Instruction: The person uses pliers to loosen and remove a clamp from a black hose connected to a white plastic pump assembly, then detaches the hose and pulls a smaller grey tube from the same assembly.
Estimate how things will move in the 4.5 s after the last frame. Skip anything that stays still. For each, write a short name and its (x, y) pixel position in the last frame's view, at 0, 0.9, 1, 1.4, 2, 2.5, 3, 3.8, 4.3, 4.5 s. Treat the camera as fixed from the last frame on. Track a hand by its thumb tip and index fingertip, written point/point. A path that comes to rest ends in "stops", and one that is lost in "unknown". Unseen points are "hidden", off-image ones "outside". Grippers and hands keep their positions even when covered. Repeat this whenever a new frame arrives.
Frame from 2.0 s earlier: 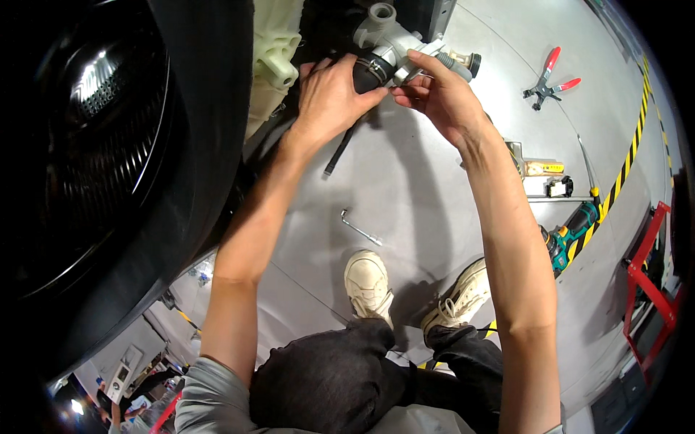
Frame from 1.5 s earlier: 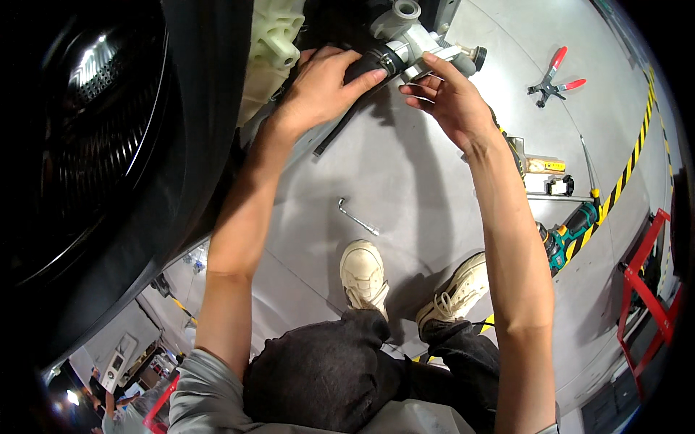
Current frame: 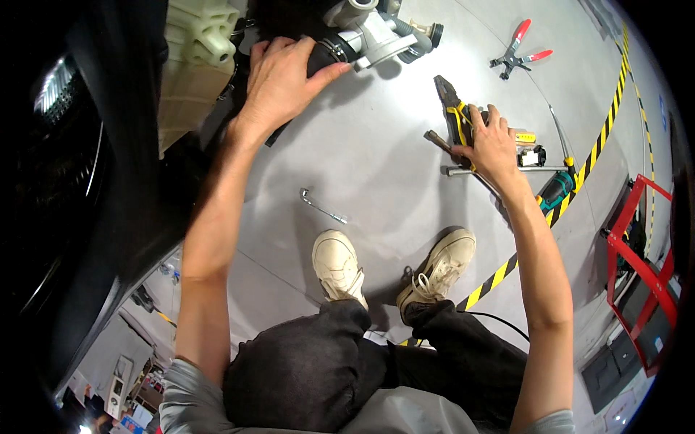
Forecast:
yellow and black pliers: (456, 114) (474, 121) (467, 119) (426, 100) (395, 84) (394, 81) (393, 79) (391, 96) (404, 116) (405, 110)
black rubber hose: (323, 55) (332, 54) (324, 54) (334, 57) (330, 60) (332, 60) (335, 60) (335, 55) (342, 55) (344, 58)
left hand: (346, 70)/(311, 49) (350, 68)/(320, 47) (343, 70)/(315, 47) (349, 71)/(322, 49) (340, 72)/(320, 53) (341, 73)/(320, 55) (347, 79)/(318, 59) (331, 81)/(313, 71) (335, 82)/(317, 74) (340, 83)/(321, 75)
right hand: (460, 144)/(479, 106) (485, 143)/(477, 134) (478, 158)/(474, 142) (448, 147)/(446, 138) (406, 100)/(420, 114) (395, 99)/(413, 109) (396, 94)/(420, 112) (395, 122)/(409, 136) (406, 142)/(410, 147) (405, 132)/(413, 144)

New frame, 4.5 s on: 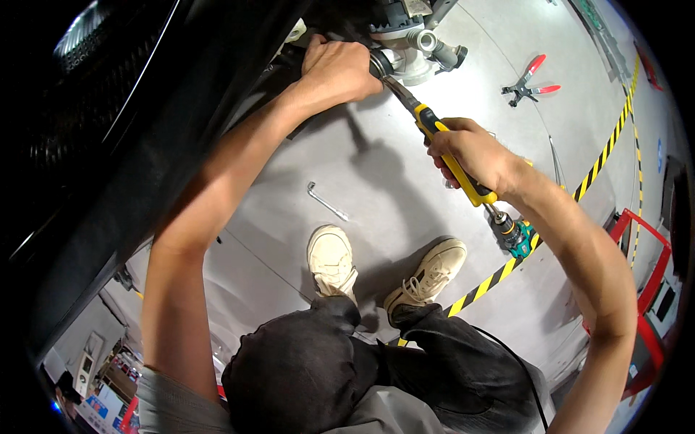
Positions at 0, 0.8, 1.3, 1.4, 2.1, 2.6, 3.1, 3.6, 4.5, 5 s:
right hand: (427, 141)/(429, 154) (431, 140)/(433, 150) (421, 153)/(420, 144) (422, 152)/(420, 146) (432, 125)/(428, 136) (443, 151)/(444, 131) (443, 150)/(440, 132) (437, 152)/(428, 134) (438, 178)/(428, 152) (436, 170)/(432, 137)

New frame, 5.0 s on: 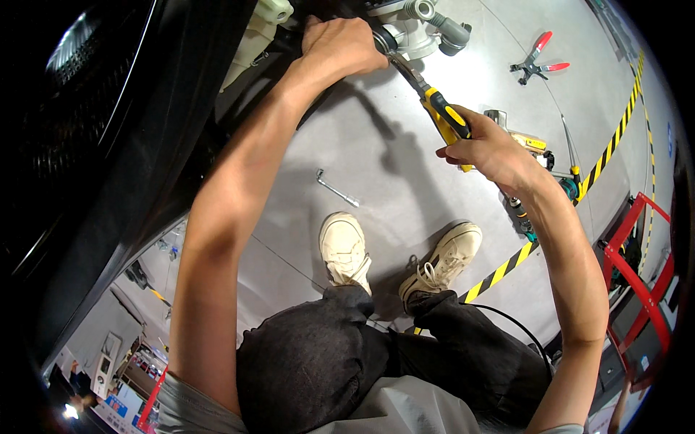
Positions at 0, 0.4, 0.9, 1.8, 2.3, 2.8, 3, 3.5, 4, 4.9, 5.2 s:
yellow and black pliers: (437, 105) (433, 97) (432, 98) (442, 87) (434, 103) (432, 106) (434, 105) (444, 87) (450, 82) (452, 123) (454, 110)
white plastic pump assembly: (412, 29) (411, 30) (412, 32) (416, 29) (412, 30) (409, 30) (406, 29) (412, 27) (416, 33) (398, 24) (400, 26)
black rubber hose: (379, 40) (378, 40) (378, 42) (383, 42) (377, 42) (375, 42) (372, 40) (378, 43) (380, 45) (350, 37) (351, 36)
left hand: (377, 63)/(352, 54) (376, 63)/(351, 53) (375, 64)/(352, 53) (376, 51)/(361, 53) (371, 62)/(352, 57) (371, 65)/(349, 57) (367, 59)/(348, 57) (368, 55)/(358, 56) (369, 56)/(359, 55) (361, 61)/(350, 34) (363, 58)/(352, 34)
right hand: (446, 150)/(441, 116) (443, 131)/(444, 117) (438, 133)/(439, 127) (452, 117)/(458, 128) (437, 132)/(437, 130) (429, 129)/(427, 117) (431, 133)/(430, 126) (440, 124)/(447, 131) (443, 114)/(454, 124) (455, 157)/(454, 156) (453, 147)/(450, 151)

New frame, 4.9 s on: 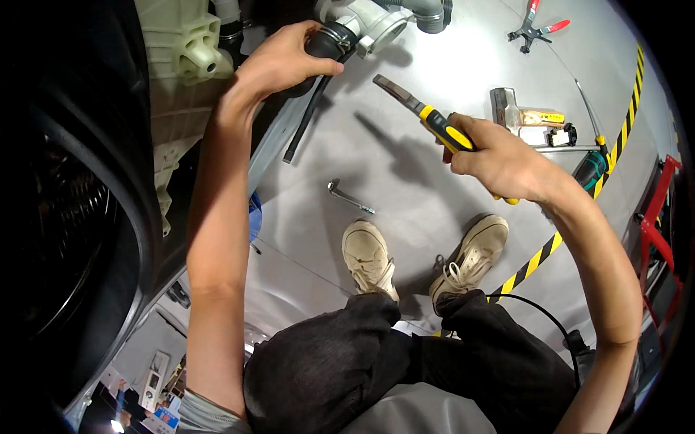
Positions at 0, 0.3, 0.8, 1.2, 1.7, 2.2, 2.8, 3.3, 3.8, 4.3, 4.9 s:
yellow and black pliers: (437, 122) (433, 108) (412, 102) (482, 121) (509, 81) (514, 77) stops
white plastic pump assembly: (369, 18) (373, 20) (374, 17) (373, 18) (362, 16) (367, 21) (375, 25) (349, 14) (349, 10) (350, 13) (390, 43)
black rubber hose: (324, 46) (326, 44) (333, 45) (338, 43) (317, 43) (325, 55) (317, 61) (313, 53) (308, 52) (302, 58) (316, 84)
left hand: (340, 68)/(326, 41) (342, 64)/(329, 40) (346, 65)/(327, 35) (358, 61)/(326, 37) (349, 52)/(321, 41) (354, 71)/(332, 42) (333, 93)/(309, 79) (338, 60)/(307, 35) (334, 53)/(305, 32) (315, 74)/(277, 51) (334, 96)/(308, 76)
right hand: (455, 155)/(458, 151) (448, 145)/(449, 149) (430, 135)/(434, 135) (500, 144)/(500, 127) (521, 101)/(527, 92) (381, 27)/(386, 33) (382, 30)/(373, 21) (355, 4)/(355, 18) outside/(346, 8) (359, 5)/(358, 15) (396, 76)/(395, 34)

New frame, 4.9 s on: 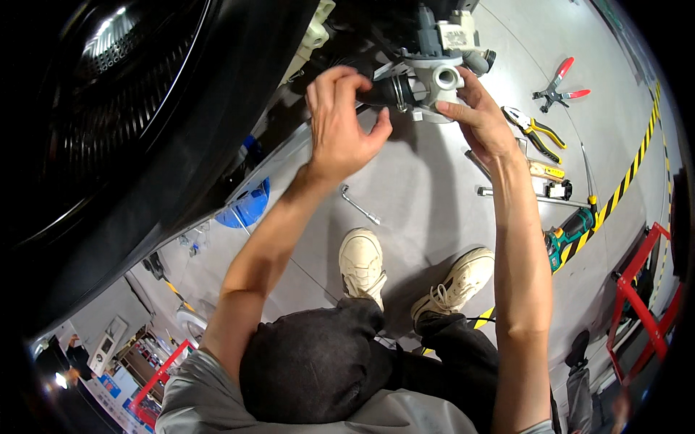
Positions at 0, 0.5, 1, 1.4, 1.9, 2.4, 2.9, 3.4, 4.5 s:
yellow and black pliers: (532, 129) (532, 129) (532, 129) (532, 129) (532, 129) (532, 129) (531, 130) (533, 131) (430, 191)
white plastic pump assembly: (439, 76) (439, 99) (436, 114) (437, 113) (439, 103) (445, 95) (441, 99) (439, 91) (447, 86)
left hand: (381, 106)/(366, 82) (354, 100)/(383, 101) (352, 100)/(380, 102) (357, 102)/(383, 103) (394, 135)/(406, 119) (428, 120)/(442, 107) (424, 129)/(444, 116) (417, 123)/(439, 112) (423, 120)/(432, 119)
right hand: (438, 104)/(442, 69) (428, 137)/(442, 88) (419, 148)/(428, 116) (420, 147)/(429, 114) (435, 127)/(438, 105) (453, 116)/(452, 106) (521, 151)/(534, 123) (541, 154)/(543, 122) (419, 220)/(416, 216)

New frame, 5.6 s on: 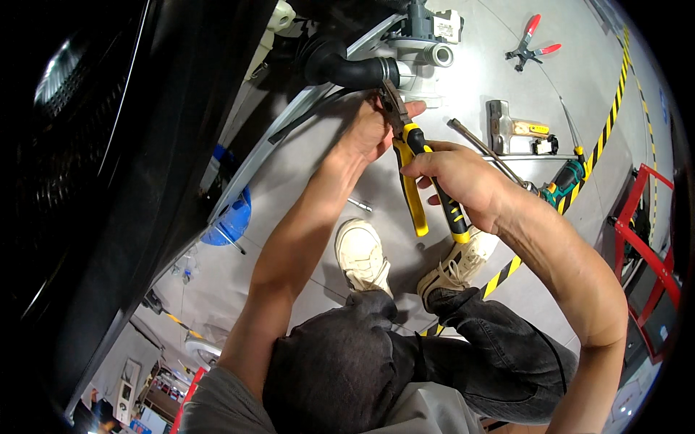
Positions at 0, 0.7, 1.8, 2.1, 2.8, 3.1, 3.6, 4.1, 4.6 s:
yellow and black pliers: (412, 142) (412, 140) (426, 141) (427, 144) (423, 140) (427, 132) (434, 130) (419, 153) (427, 143)
left hand: (411, 104)/(409, 99) (409, 101)/(408, 96) (418, 106)/(409, 100) (417, 107)/(416, 97) (428, 101)/(407, 86) (432, 104)/(413, 94) (427, 104)/(411, 94) (427, 107)/(401, 85) (427, 109)/(406, 95)
right hand: (407, 164)/(408, 166) (412, 161)/(401, 170) (428, 164)/(428, 179) (426, 170)/(426, 177) (422, 166)/(419, 177) (434, 152)/(431, 170) (443, 151)/(442, 168) (421, 177)/(416, 183) (438, 168)/(430, 177)

